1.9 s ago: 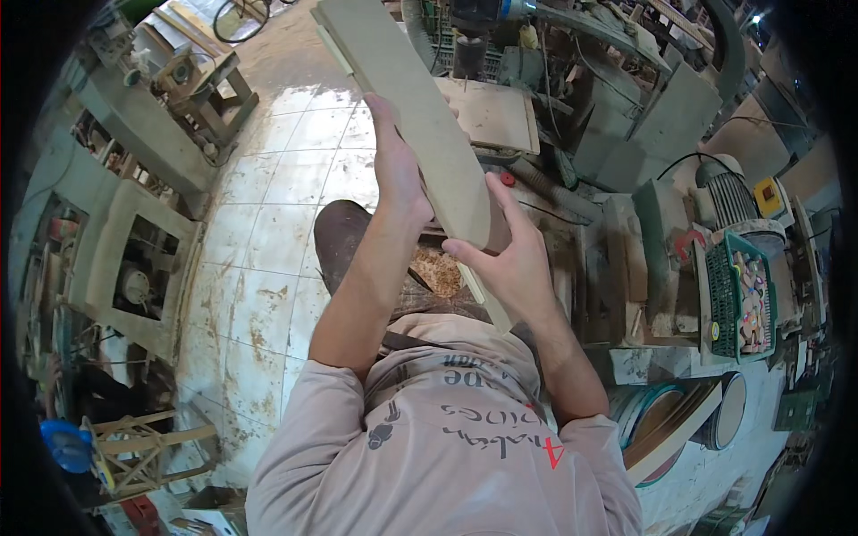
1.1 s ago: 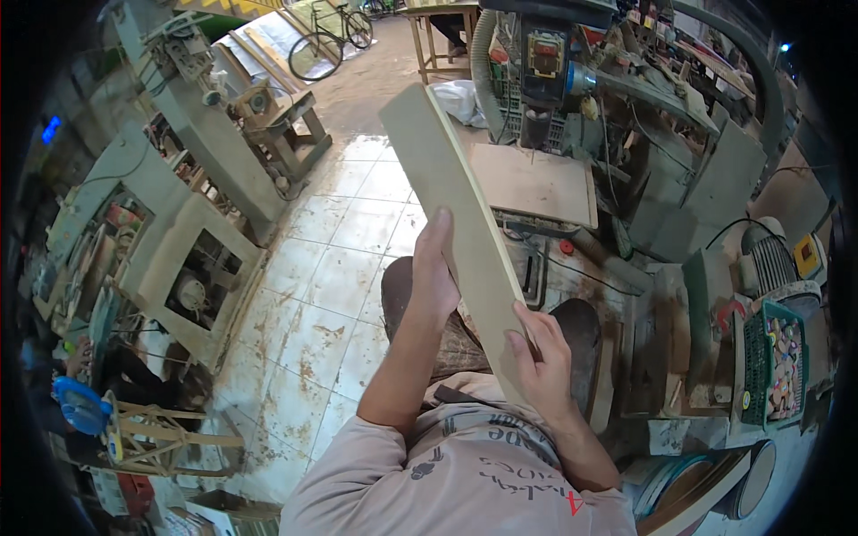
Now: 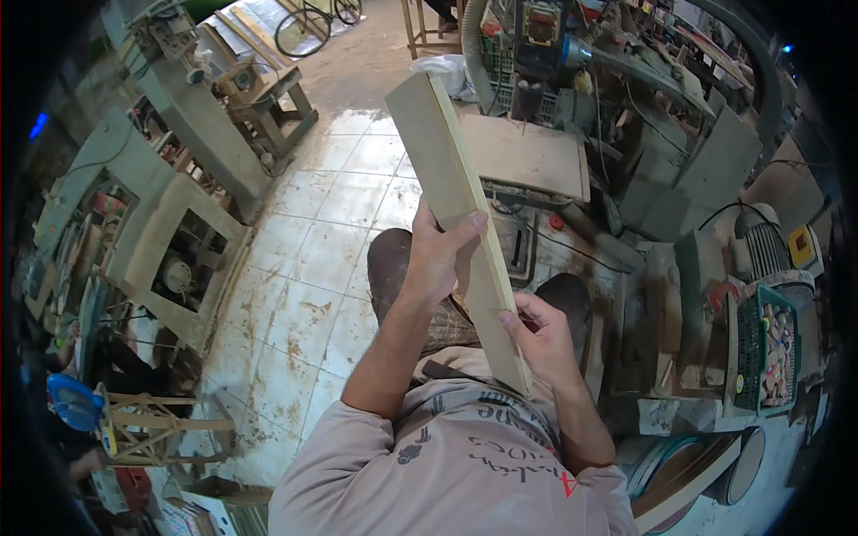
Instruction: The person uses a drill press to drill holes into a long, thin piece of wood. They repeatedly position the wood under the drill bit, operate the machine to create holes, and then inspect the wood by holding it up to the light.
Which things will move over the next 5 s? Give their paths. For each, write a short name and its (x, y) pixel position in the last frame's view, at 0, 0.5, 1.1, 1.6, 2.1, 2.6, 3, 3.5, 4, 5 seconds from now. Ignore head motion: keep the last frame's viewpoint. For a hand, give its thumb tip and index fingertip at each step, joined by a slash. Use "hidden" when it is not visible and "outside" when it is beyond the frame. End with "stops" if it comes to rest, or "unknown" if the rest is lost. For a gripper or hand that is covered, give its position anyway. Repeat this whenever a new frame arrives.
pale wooden drilling template with edge stops: (459, 214) (467, 210) (491, 196) (513, 214) (508, 180) (540, 183) (528, 218) (455, 226) (507, 234) (507, 210)
long thin brown wooden slat: hidden hidden hidden (501, 85) (557, 183) (552, 193) (534, 227) (454, 215) (516, 233) hidden
left hand: (481, 214)/(460, 189) (474, 203)/(467, 187) (497, 213)/(489, 186) (523, 254)/(501, 199) (530, 227)/(516, 189) (538, 223)/(522, 200) (505, 246)/(511, 219) (491, 251)/(508, 229) (500, 255)/(515, 239) (470, 196)/(443, 158)
right hand: (501, 316)/(496, 298) (510, 309)/(509, 291) (558, 257)/(580, 196) (607, 120)/(530, 99) (641, 71)/(621, 46) (624, 40)/(593, 108) (733, 88)/(658, 113) (563, 240)/(562, 232) (557, 270)/(546, 301) (560, 272)/(553, 284)

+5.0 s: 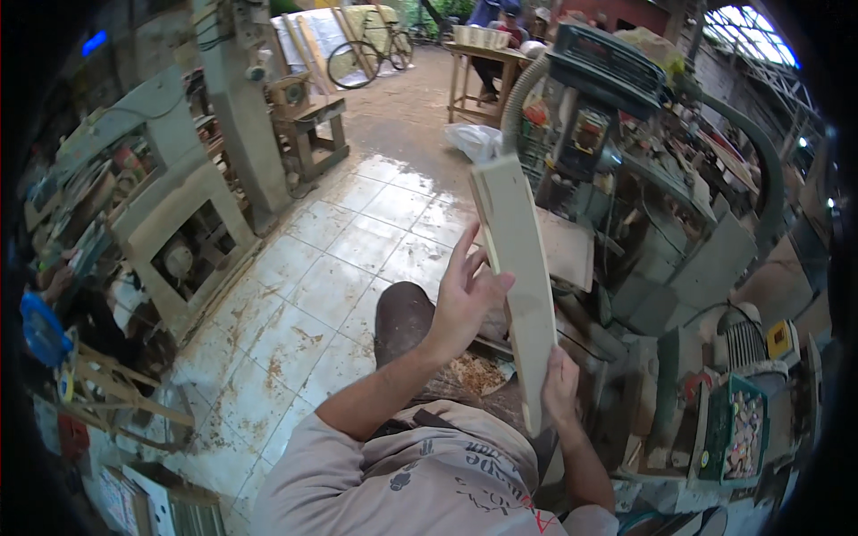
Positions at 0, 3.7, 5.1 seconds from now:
pale wooden drilling template with edge stops: (523, 288) (476, 275) (475, 280)
left hand: (502, 271)/(483, 233) (475, 262)/(469, 274) (480, 267)/(473, 280)
right hand: (556, 349)/(546, 358) (710, 129)/(702, 119) (700, 125)/(693, 128)

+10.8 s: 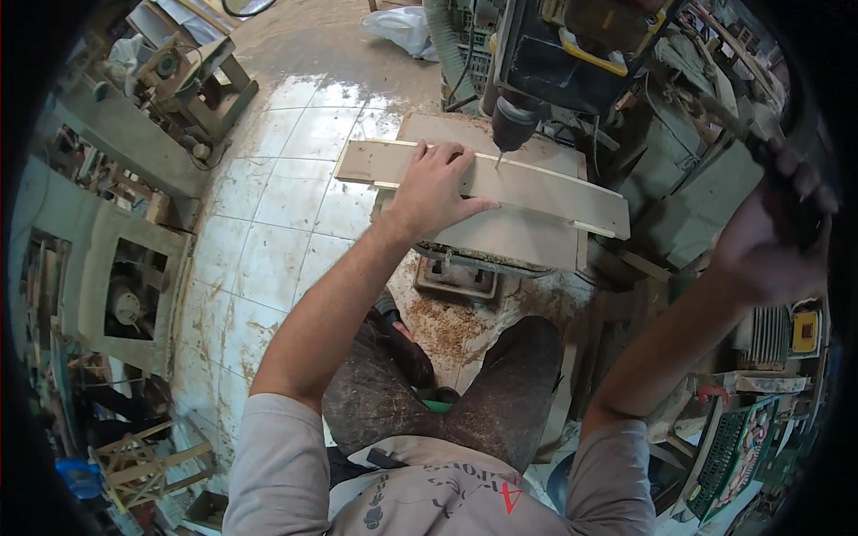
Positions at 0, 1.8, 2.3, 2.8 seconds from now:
pale wooden drilling template with edge stops: (485, 182) (500, 164) stops
drill press feed lever with black grip: (791, 188) hidden hidden (803, 141)
left hand: (489, 205)/(469, 153) (485, 185)/(479, 148) stops

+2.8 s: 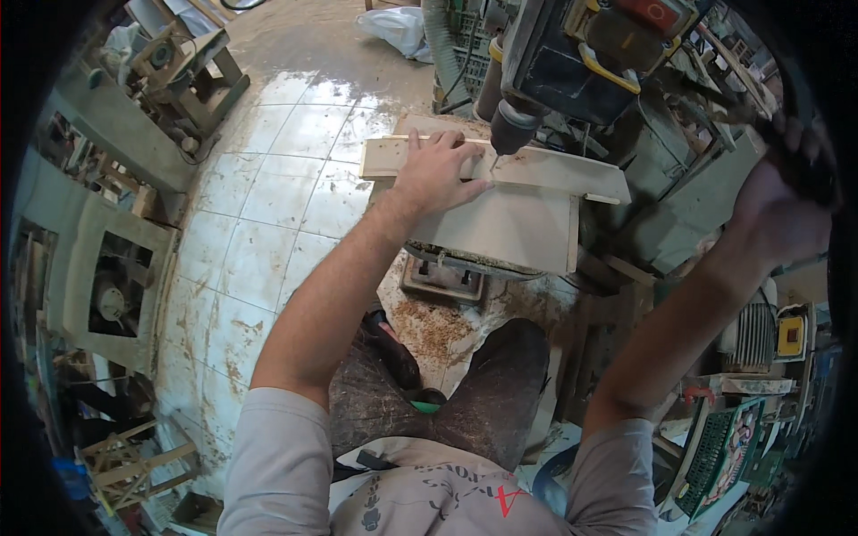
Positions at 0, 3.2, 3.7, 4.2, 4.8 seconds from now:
pale wooden drilling template with edge stops: (499, 169) (372, 207) stops
drill press feed lever with black grip: (798, 161) hidden hidden hidden (689, 252)
left hand: (483, 184)/(477, 150) (409, 215)/(411, 184) stops

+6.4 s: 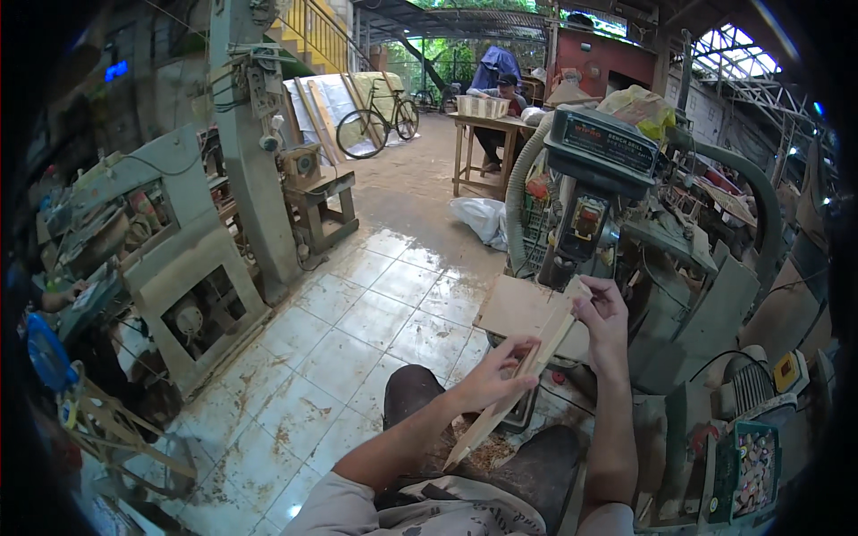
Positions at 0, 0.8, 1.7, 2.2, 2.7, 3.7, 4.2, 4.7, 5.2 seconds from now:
pale wooden drilling template with edge stops: (516, 379) (484, 357) (421, 365) (436, 368) (437, 366) (419, 350) (435, 360) (450, 355) (501, 336)
long thin brown wooden slat: (526, 375) (536, 384) (645, 475) (602, 499) (574, 505) (580, 502) stops
long thin brown wooden slat: hidden hidden outside outside outside outside outside hidden (693, 434)
left hand: (533, 379)/(534, 338) (519, 323)/(516, 256) (399, 274)/(394, 237) (422, 281)/(412, 231) (427, 273)/(426, 236) (398, 267)/(415, 262) (418, 313)/(435, 298) (429, 341)/(461, 339) (464, 324)/(528, 333)
right hand: (577, 298)/(581, 280) (590, 313)/(598, 292) (677, 503)/(692, 494) outside outside outside unknown

